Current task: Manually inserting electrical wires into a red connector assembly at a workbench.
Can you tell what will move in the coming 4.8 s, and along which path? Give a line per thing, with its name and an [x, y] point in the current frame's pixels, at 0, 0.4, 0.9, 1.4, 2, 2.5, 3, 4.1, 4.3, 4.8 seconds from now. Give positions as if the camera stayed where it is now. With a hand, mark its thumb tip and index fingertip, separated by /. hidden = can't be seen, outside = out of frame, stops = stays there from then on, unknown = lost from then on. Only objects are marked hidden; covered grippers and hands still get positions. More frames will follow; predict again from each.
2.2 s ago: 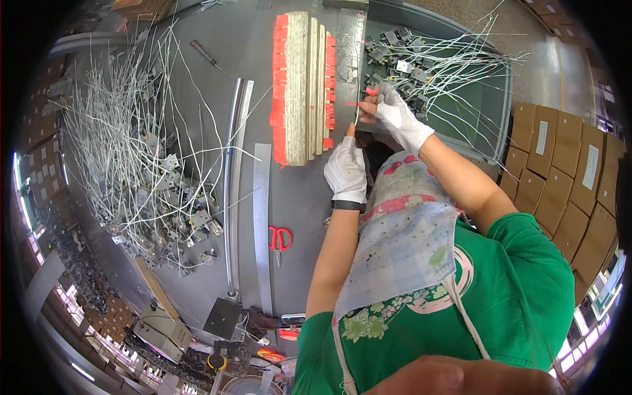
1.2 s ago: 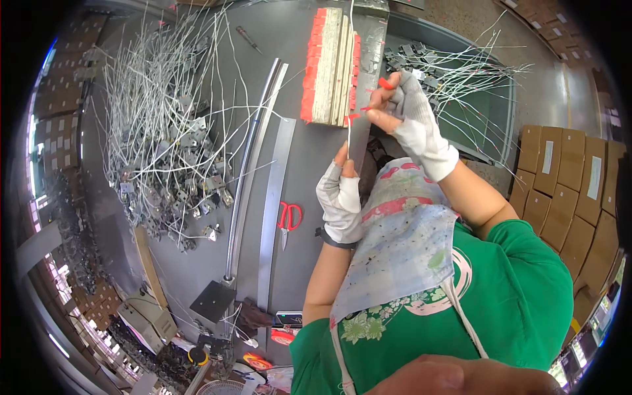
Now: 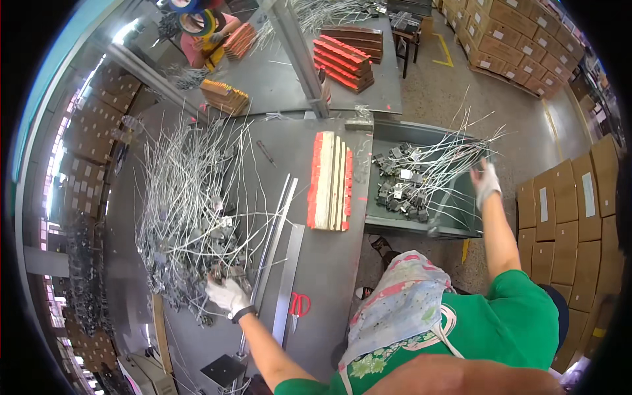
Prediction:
white wire with metal bracket: hidden [233, 241] [308, 296] [354, 231] [366, 211] [366, 217] [350, 223] [439, 146] [441, 165] hidden
white wire with metal bracket: hidden hidden hidden hidden hidden hidden hidden [201, 308] [199, 323] [219, 309]
left hand: [227, 276]/[211, 271] [230, 281]/[212, 267] [303, 310]/[299, 303] [351, 251]/[349, 237] [367, 226]/[362, 215] [367, 228]/[363, 218] [348, 241]/[354, 234] [228, 324]/[219, 316] [199, 338]/[197, 333] [227, 321]/[225, 312]
right hand: [482, 158]/[480, 162] [427, 192]/[431, 186] [317, 283]/[311, 269] [358, 179]/[353, 180] [372, 192]/[370, 195] [368, 200]/[372, 199] [357, 210]/[364, 195] [470, 132]/[482, 134] [464, 137]/[471, 134] [432, 189]/[430, 183]

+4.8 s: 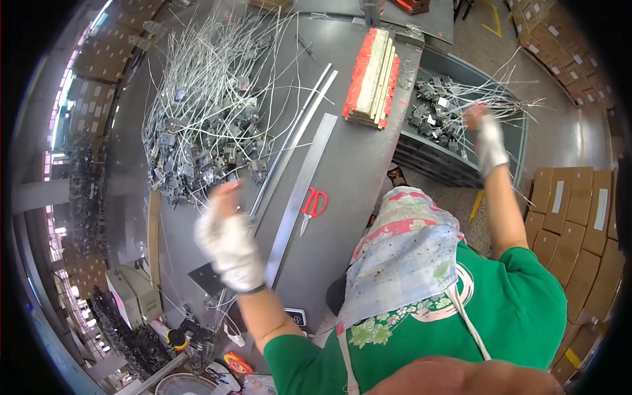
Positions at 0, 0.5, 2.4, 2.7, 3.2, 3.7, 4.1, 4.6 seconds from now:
white wire with metal bracket: [225, 183] [401, 132] [395, 126] [379, 133] [445, 110] [487, 127] hidden hidden
white wire with metal bracket: hidden hidden hidden hidden hidden hidden [269, 183] [321, 218]
left hand: [232, 197]/[231, 188] [393, 150]/[391, 141] [393, 141]/[392, 119] [373, 144]/[371, 139] [430, 120]/[442, 121] [284, 130]/[263, 129] [281, 196]/[283, 195] [337, 252]/[325, 245]
right hand: [474, 112]/[471, 108] [413, 78]/[405, 81] [401, 110]/[403, 100] [398, 122]/[402, 102] [451, 94]/[475, 92] [522, 122]/[517, 127] [343, 172]/[336, 166] [312, 170]/[305, 179]

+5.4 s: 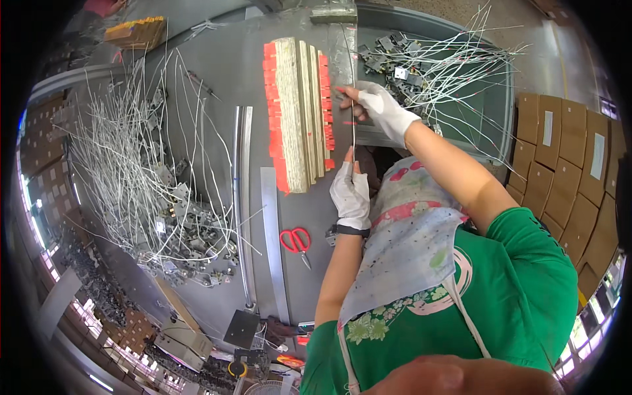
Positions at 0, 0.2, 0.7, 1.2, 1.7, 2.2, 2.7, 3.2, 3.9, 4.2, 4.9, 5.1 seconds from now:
white wire with metal bracket: [354, 136] [356, 135] [355, 141] [344, 189] [453, 85] hidden hidden hidden hidden hidden hidden hidden
white wire with metal bracket: hidden hidden hidden hidden hidden [224, 206] [303, 269] [323, 216] [352, 136] stops
left hand: [356, 163]/[348, 146] [357, 164]/[351, 145] [358, 170]/[352, 152] [348, 212]/[350, 197] [311, 228]/[302, 219] [233, 244]/[226, 247] [330, 282]/[322, 277] [344, 227]/[319, 204] [352, 166]/[347, 152] stops
right hand: [348, 90]/[342, 94] [364, 117]/[364, 121] [357, 125]/[354, 124] [349, 164]/[344, 156] [493, 71]/[492, 69] [435, 94]/[432, 89] [279, 260]/[278, 248] [308, 201]/[301, 198] [362, 57]/[362, 49] [341, 70]/[337, 68] [353, 85]/[354, 90] [367, 119]/[369, 116]

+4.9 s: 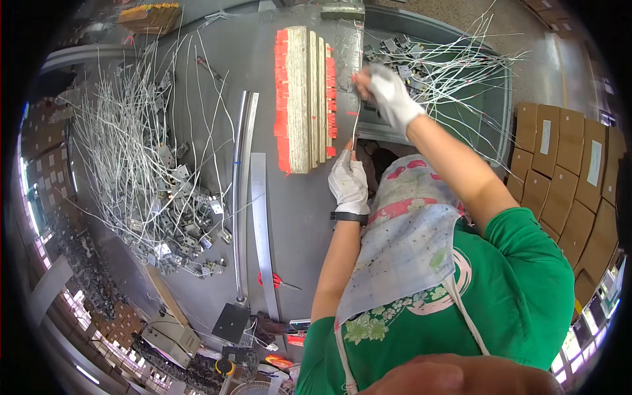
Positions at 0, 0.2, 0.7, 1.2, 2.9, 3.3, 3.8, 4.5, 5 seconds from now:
white wire with metal bracket: [355, 126] [356, 129] [352, 143] [334, 189] [468, 86] hidden hidden hidden hidden
white wire with metal bracket: hidden hidden hidden hidden [220, 159] [212, 182] [272, 252] [346, 150] [355, 131]
left hand: [353, 155]/[351, 141] [354, 153]/[351, 140] [349, 172]/[346, 157] [335, 221]/[332, 202] [227, 212]/[219, 210] [222, 222]/[221, 223] [312, 273]/[311, 267] [341, 205]/[342, 207] [349, 164]/[347, 148]
right hand: [358, 77]/[359, 83] [370, 111]/[372, 109] [362, 120]/[367, 101] [361, 171]/[375, 150] [501, 78]/[511, 83] [355, 170]/[349, 156] [260, 267]/[261, 259] [351, 69]/[340, 70] [365, 85]/[359, 89]

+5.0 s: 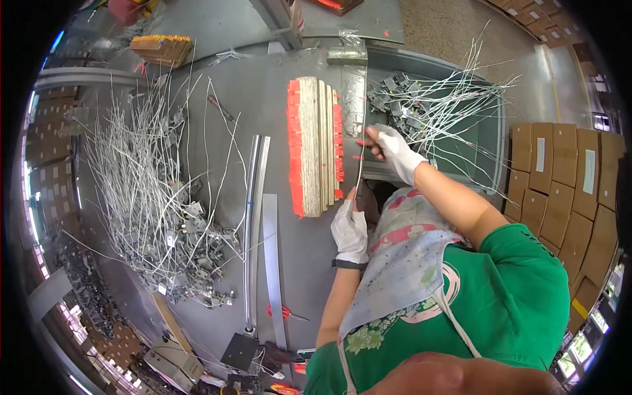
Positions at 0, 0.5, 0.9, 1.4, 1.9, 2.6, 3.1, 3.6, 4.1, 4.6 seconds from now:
white wire with metal bracket: [359, 173] [356, 179] [354, 179] [360, 178] [362, 181] [364, 246] [461, 117] hidden hidden hidden
white wire with metal bracket: hidden hidden hidden hidden hidden hidden hidden [239, 210] [336, 261] [341, 260]
left hand: [354, 205]/[353, 189] [354, 206]/[351, 191] [353, 211]/[349, 196] [355, 200]/[355, 187] [360, 208]/[358, 195] [356, 271]/[360, 256] [246, 226]/[237, 219] [249, 240]/[250, 238] [346, 287]/[353, 282] [336, 304]/[346, 298]
right hand: [368, 129]/[362, 132] [371, 155]/[375, 150] [375, 158]/[378, 153] [369, 153]/[373, 145] [362, 160]/[368, 146] [378, 224]/[394, 199] [502, 116]/[506, 117] [424, 155]/[424, 143] [317, 258]/[311, 245] [314, 199]/[310, 202]

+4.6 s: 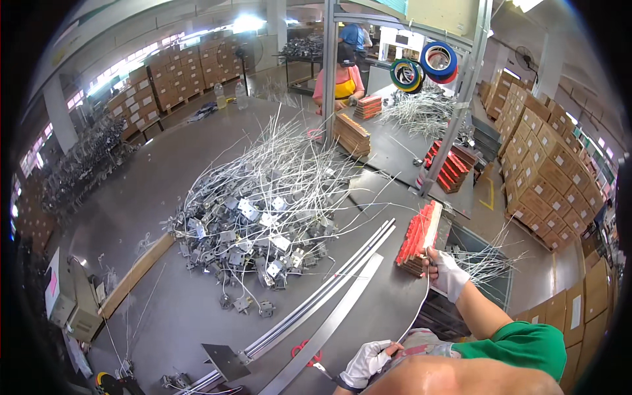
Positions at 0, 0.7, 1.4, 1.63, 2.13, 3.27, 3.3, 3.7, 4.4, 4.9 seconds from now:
white wire with metal bracket: [426, 294] [447, 294] [432, 290] [424, 290] [430, 296] [429, 271] [429, 271] [427, 276] [439, 266] [446, 267]
left hand: [395, 346]/[399, 350] [409, 347]/[412, 350] [393, 341]/[393, 343] [384, 338]/[380, 340] [394, 337]/[388, 336] [428, 283]/[429, 274] [427, 282]/[429, 273] [426, 284]/[428, 275] [434, 277]/[436, 267] [439, 279]/[441, 271]
right hand: [429, 246]/[422, 251] [452, 250]/[444, 254] [447, 245]/[441, 248] [445, 255]/[438, 256] [441, 265]/[435, 266] [436, 249]/[429, 253] [437, 250]/[430, 255] [435, 269]/[432, 273] [446, 256]/[439, 251] [452, 263]/[456, 244]

